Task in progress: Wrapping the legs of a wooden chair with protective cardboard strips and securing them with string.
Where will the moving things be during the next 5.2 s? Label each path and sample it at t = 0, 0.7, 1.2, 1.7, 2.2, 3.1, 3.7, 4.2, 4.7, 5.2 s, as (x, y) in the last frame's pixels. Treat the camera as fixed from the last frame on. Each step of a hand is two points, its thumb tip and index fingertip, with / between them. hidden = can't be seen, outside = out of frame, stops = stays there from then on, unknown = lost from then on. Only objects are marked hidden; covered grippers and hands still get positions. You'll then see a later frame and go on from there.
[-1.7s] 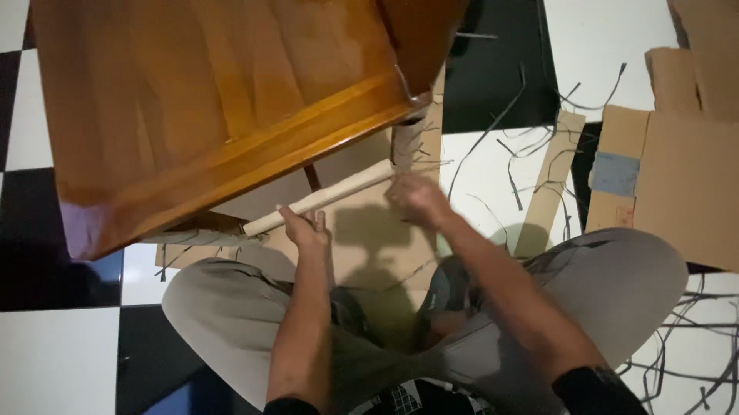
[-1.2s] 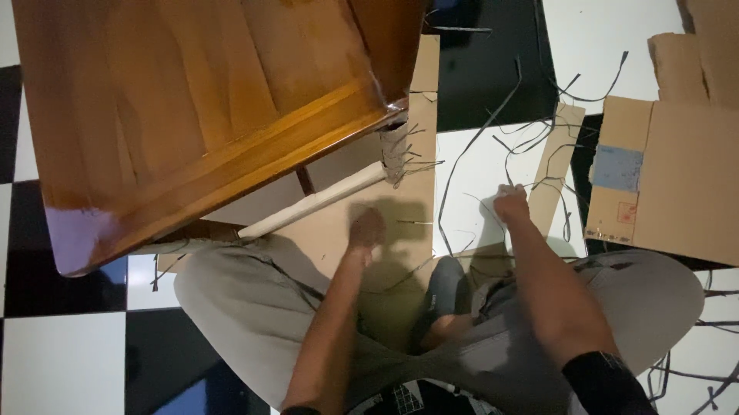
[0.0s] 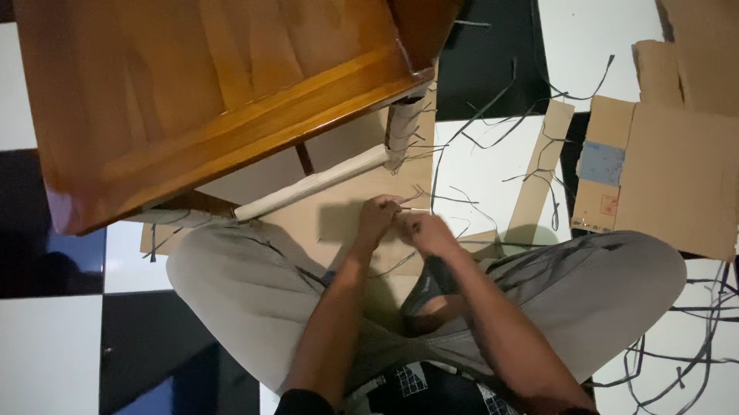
black string piece: (403, 210) (396, 194) (385, 205) (381, 200) (378, 204) (381, 196) (383, 182) (397, 196) (389, 192) (386, 192)
left hand: (395, 204)/(399, 202) (378, 180)/(383, 178) (371, 185)/(364, 171) (383, 201)/(381, 195) (366, 192)/(359, 178) (373, 183)/(371, 172) (366, 165)/(367, 170) (386, 198)/(386, 193) (382, 202)/(387, 191) (375, 189)/(370, 202)
right hand: (408, 237)/(406, 236) (416, 206)/(416, 210) (400, 213)/(395, 222) (388, 189)/(389, 194) (383, 193)/(385, 200) (386, 205)/(383, 211) (390, 177)/(389, 184) (411, 207)/(410, 206) (392, 197)/(388, 199) (400, 198)/(399, 201)

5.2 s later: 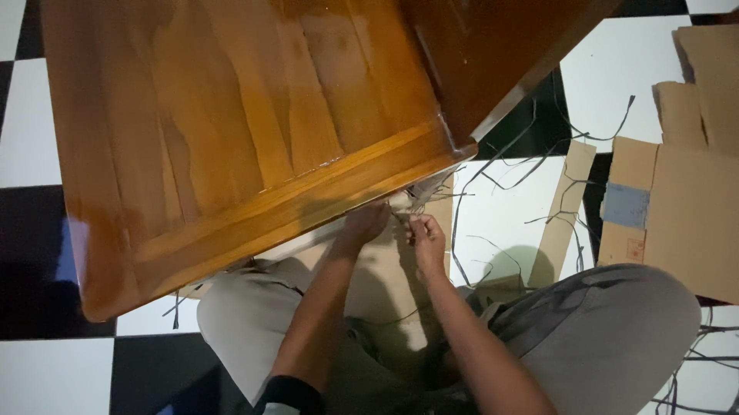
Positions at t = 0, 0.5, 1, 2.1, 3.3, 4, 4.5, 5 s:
black string piece: (400, 216) (400, 224) (389, 229) (396, 215) (399, 207) (400, 204) (405, 204) (392, 232)
left hand: (388, 208)/(383, 220) (403, 194)/(391, 197) (385, 209)/(382, 207) (379, 203)/(382, 193) (402, 205)/(404, 202) (397, 203)/(394, 203) (399, 203)/(396, 200) (399, 202)/(390, 200)
right hand: (413, 219)/(412, 223) (407, 230)/(403, 236) (401, 222)/(401, 224) (400, 225)/(397, 217) (400, 219)/(403, 213) (403, 209)/(418, 205) (417, 206)/(433, 205) (424, 239)/(422, 242)

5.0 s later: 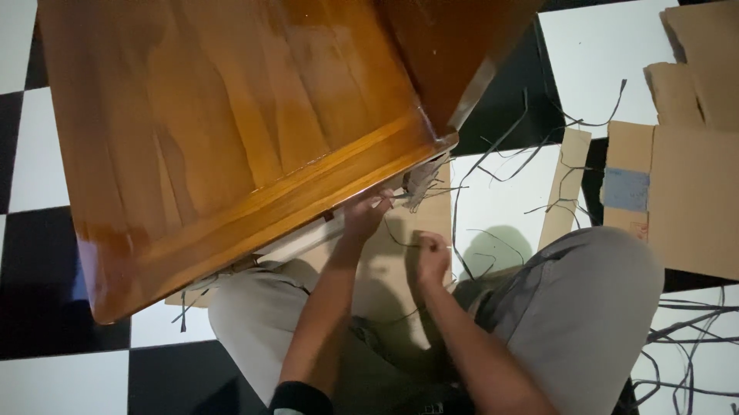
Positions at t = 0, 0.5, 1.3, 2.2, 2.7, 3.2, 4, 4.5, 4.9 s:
black string piece: (390, 231) (398, 227) (403, 219) (400, 208) (396, 208) (401, 208) (388, 208) stops
left hand: (394, 200)/(384, 199) (390, 205)/(394, 206) (402, 207)/(397, 203) (394, 209)/(393, 208) (399, 207)/(393, 206) (398, 213)/(392, 216) (367, 202)/(364, 205) (377, 207)/(377, 203) (378, 200)/(381, 194)
right hand: (423, 235)/(421, 238) (407, 238)/(404, 247) (406, 224)/(402, 226) (408, 214)/(406, 211) (396, 217)/(393, 217) (407, 212)/(400, 215) (402, 216)/(394, 215) (403, 219)/(401, 214) (389, 213)/(389, 207)

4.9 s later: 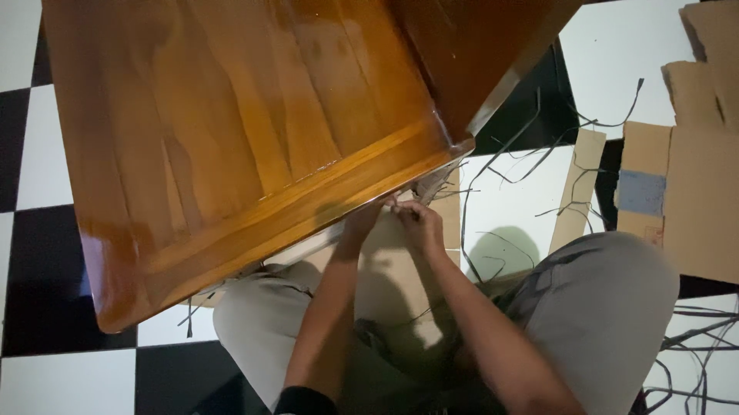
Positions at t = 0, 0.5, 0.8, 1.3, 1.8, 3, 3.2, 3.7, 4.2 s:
black string piece: (394, 205) (398, 201) (399, 202) (396, 201) (395, 203) (391, 203) (391, 203) (404, 192) (414, 207)
black string piece: (531, 169) (531, 169) (531, 169) (531, 169) (531, 169) (531, 169) (531, 169) (531, 169) (534, 150)
left hand: (385, 196)/(388, 190) (396, 206)/(393, 211) (389, 207)/(389, 204) (397, 204)/(389, 205) (399, 203)/(391, 206) (380, 193)/(378, 195) (380, 191)/(377, 196) (421, 202)/(421, 197) (457, 234)/(461, 233)
right hand: (396, 209)/(396, 204) (401, 201)/(403, 205) (399, 203)/(406, 206) (402, 205)/(400, 203) (403, 203)/(399, 208) (401, 227)/(398, 226) (399, 236)/(402, 236) (480, 208)/(487, 200) (495, 190)/(502, 169)

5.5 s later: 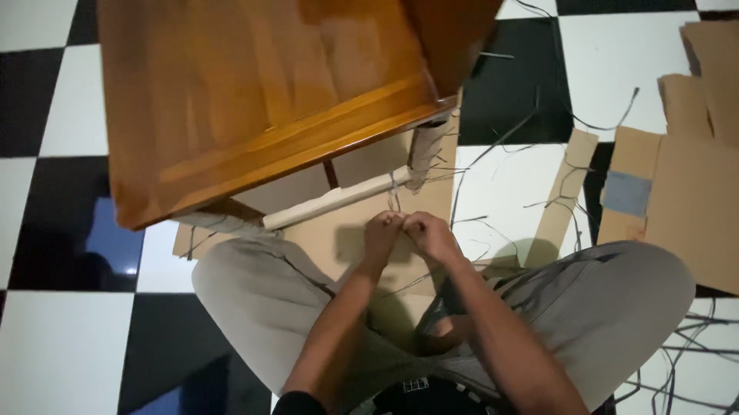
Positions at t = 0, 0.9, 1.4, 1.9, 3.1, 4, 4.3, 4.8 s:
black string piece: (401, 219) (395, 235) (374, 239) (366, 252) (354, 221) (358, 197) (362, 198) (370, 207)
left hand: (402, 218)/(402, 218) (372, 200)/(372, 187) (373, 205)/(369, 215) (372, 189)/(364, 202) (349, 187)/(348, 186) (366, 199)/(365, 202) (365, 197)/(364, 205) (369, 202)/(369, 213)
right hand: (410, 227)/(406, 223) (403, 242)/(398, 245) (383, 210)/(379, 213) (379, 217)/(382, 218) (365, 242)/(359, 242) (375, 190)/(371, 191) (383, 177)/(377, 188) (387, 207)/(380, 207)

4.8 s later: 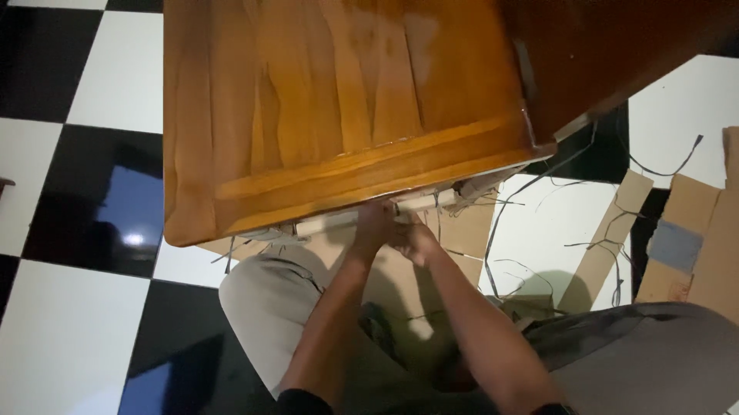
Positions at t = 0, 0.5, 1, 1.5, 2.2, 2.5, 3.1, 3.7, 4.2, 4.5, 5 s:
black string piece: (396, 214) (391, 214) (388, 215) (394, 210) (392, 206) (390, 202) (393, 207) (392, 203) (387, 202) stops
left hand: (393, 207)/(390, 218) (392, 199)/(389, 207) (391, 198)/(388, 196) (393, 203)/(393, 202) (391, 208)/(393, 202) (396, 200)/(387, 198) (393, 205)/(395, 199) (387, 199)/(384, 196) (375, 191)/(375, 190) (372, 193)/(369, 193) (392, 202)/(385, 208)
right hand: (410, 213)/(402, 212) (395, 224)/(386, 232) (401, 228)/(398, 232) (399, 219)/(403, 218) (402, 204)/(403, 204) (398, 208)/(395, 210) (402, 210)/(398, 210) (402, 208)/(401, 207) (396, 218)/(392, 215) (395, 218)/(395, 219) (401, 211)/(394, 207)

